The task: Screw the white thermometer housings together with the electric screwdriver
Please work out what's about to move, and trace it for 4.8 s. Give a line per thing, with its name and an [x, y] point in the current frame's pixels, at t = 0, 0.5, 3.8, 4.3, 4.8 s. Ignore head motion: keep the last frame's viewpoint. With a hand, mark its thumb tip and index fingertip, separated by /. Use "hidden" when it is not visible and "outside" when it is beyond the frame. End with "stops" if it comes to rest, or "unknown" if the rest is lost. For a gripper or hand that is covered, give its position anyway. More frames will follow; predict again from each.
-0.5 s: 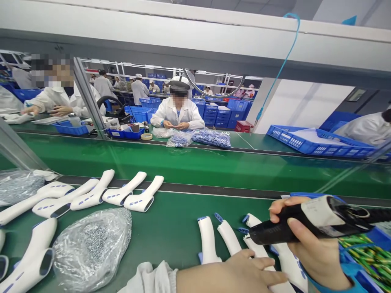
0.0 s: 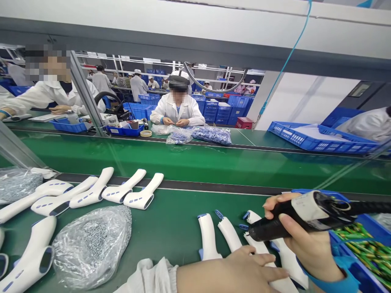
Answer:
black electric screwdriver: [299, 216] [279, 212] hidden hidden [315, 271]
white thermometer housing: [263, 252] [266, 255] [269, 275] stops
left hand: outside outside [223, 273]/[224, 279] [225, 267]/[223, 278] [230, 274]/[222, 277]
right hand: [277, 210]/[281, 202] [253, 210]/[258, 205] unknown

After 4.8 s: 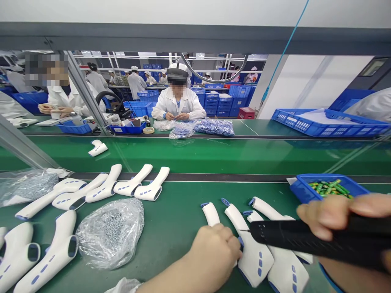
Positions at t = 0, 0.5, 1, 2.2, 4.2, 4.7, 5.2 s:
black electric screwdriver: [318, 238] [261, 187] [269, 184] [242, 192] hidden hidden [259, 214]
white thermometer housing: [212, 217] [212, 217] [212, 217] [212, 217] [212, 217] [212, 217] [215, 239]
white thermometer housing: [249, 246] [247, 237] [246, 245] [246, 239] [249, 246] stops
left hand: [239, 253]/[231, 255] [268, 286]/[254, 268] [240, 234]/[233, 230] [267, 286]/[255, 273] [229, 231]/[233, 230] [227, 228]/[231, 226] [228, 252]/[218, 217]
right hand: [387, 244]/[351, 211] [242, 186]/[245, 178] [253, 183]/[256, 172] [225, 192]/[231, 184] unknown

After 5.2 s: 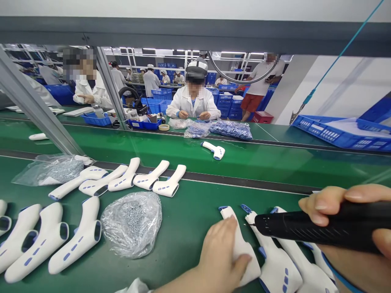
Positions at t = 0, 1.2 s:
black electric screwdriver: [321, 227] [243, 177]
white thermometer housing: [239, 244] [235, 237]
left hand: [252, 260]/[240, 221] [259, 285]/[253, 249]
right hand: [360, 220]/[339, 198] [227, 181]/[229, 174]

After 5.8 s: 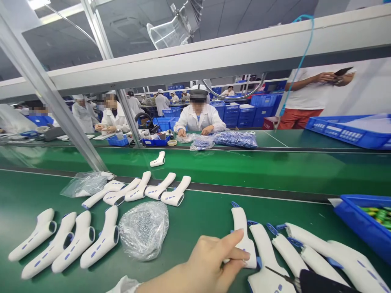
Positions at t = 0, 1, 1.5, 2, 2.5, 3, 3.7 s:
white thermometer housing: [243, 236] [243, 236] [243, 236] [241, 243] [244, 246] [239, 246] [239, 246]
left hand: [244, 262]/[248, 231] [259, 269]/[268, 244] [256, 266]/[266, 240] [237, 278]/[240, 249] [243, 284]/[242, 252] [224, 227]/[225, 219] [226, 221]/[229, 218]

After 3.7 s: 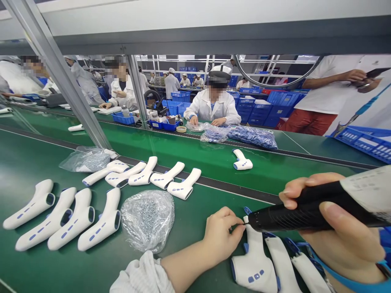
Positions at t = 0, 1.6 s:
black electric screwdriver: [318, 208] [272, 185]
white thermometer housing: [255, 259] [260, 252]
left hand: [241, 227]/[245, 224] outside/[268, 259]
right hand: [322, 200]/[311, 185] [253, 185]/[257, 183]

